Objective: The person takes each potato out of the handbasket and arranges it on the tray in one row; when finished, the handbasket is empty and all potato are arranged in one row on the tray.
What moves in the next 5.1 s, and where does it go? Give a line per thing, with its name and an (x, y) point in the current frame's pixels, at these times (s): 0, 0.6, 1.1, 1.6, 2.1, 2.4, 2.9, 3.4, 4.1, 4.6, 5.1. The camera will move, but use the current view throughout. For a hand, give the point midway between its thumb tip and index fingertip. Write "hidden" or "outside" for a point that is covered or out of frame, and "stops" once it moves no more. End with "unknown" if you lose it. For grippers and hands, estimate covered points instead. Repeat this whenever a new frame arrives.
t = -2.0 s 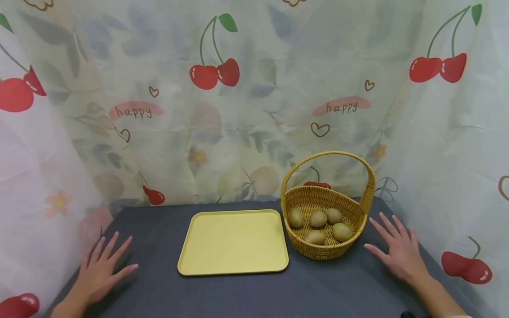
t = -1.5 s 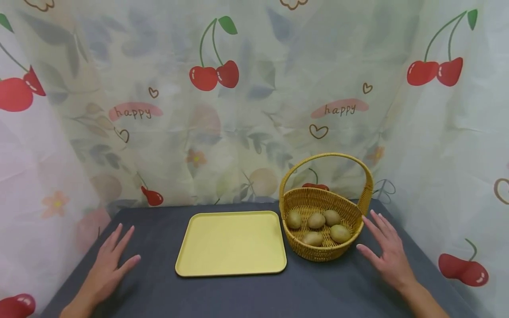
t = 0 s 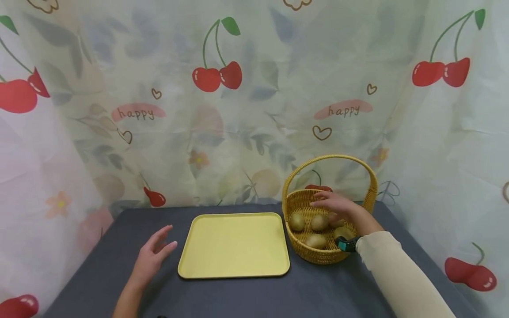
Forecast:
brown potato: (320, 223) (316, 224) (318, 220) (316, 215) (304, 222) (281, 225) (242, 237) (221, 248) (192, 254) (188, 258) (188, 259)
left hand: (178, 231) (185, 243) (186, 246) (189, 252) (189, 256) stops
right hand: (309, 197) (303, 220) (313, 221) (308, 213) (294, 221) (272, 224) (236, 236) (217, 245) (190, 251) (190, 251) (211, 243)

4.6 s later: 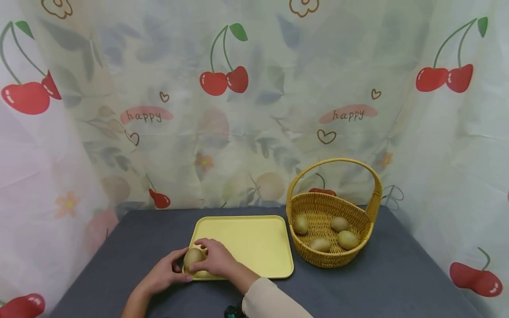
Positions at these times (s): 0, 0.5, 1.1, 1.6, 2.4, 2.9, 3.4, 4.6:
brown potato: (320, 245) (320, 245) (320, 245) (320, 245) (317, 244) (318, 235) (306, 225) (236, 249)
right hand: (194, 253) (216, 244) (265, 236) (298, 225) (312, 241) (311, 231) (298, 216) (231, 245)

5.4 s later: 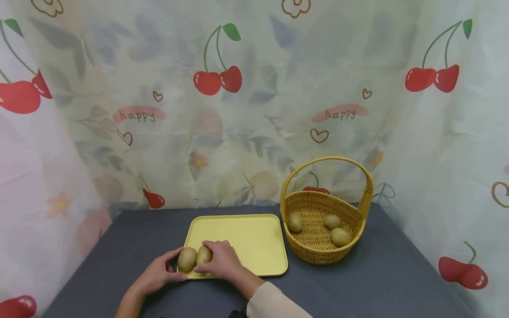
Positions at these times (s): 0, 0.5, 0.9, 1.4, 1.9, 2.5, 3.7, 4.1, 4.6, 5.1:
right hand: (201, 252) (204, 253) (205, 254) (205, 254) (228, 235) (275, 213) (289, 220) (289, 223) (294, 226) (293, 222)

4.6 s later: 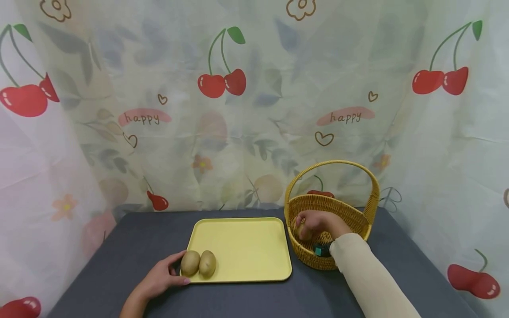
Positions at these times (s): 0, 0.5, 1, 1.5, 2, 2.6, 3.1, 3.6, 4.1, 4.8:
brown potato: (304, 229) (303, 227) (298, 235) (268, 256) (241, 264) (226, 264) stops
right hand: (298, 230) (298, 225) (291, 231) (261, 253) (236, 260) (222, 259) (226, 259) (246, 250) (286, 238) (316, 225)

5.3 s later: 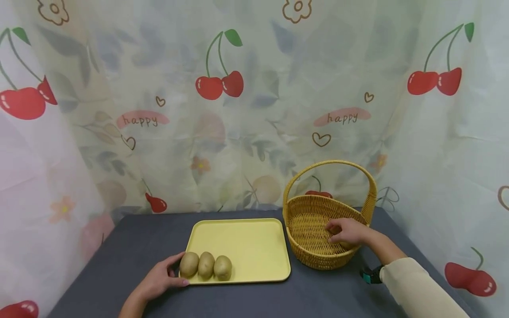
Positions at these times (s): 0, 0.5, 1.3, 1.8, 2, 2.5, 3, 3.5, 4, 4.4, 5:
brown potato: (347, 244) (337, 242) (327, 224) (300, 229) (288, 234) (258, 256) (243, 265) stops
right hand: (324, 233) (328, 241) (317, 221) (292, 226) (280, 230) (253, 252) (238, 261) (240, 259) (260, 238) (283, 220) (305, 203)

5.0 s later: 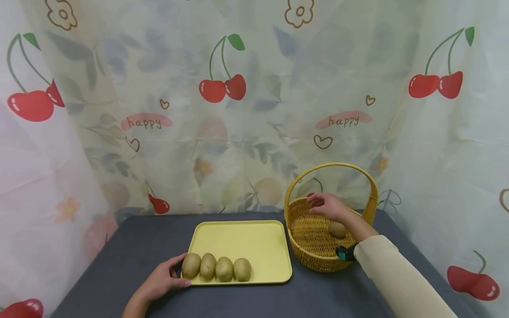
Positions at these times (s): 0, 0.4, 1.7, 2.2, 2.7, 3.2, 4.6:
brown potato: (337, 229) (337, 229) (327, 225) (310, 227) (285, 242) (268, 259) (260, 268)
right hand: (306, 205) (314, 213) (321, 230) (303, 227) (278, 238) (263, 253) (256, 261)

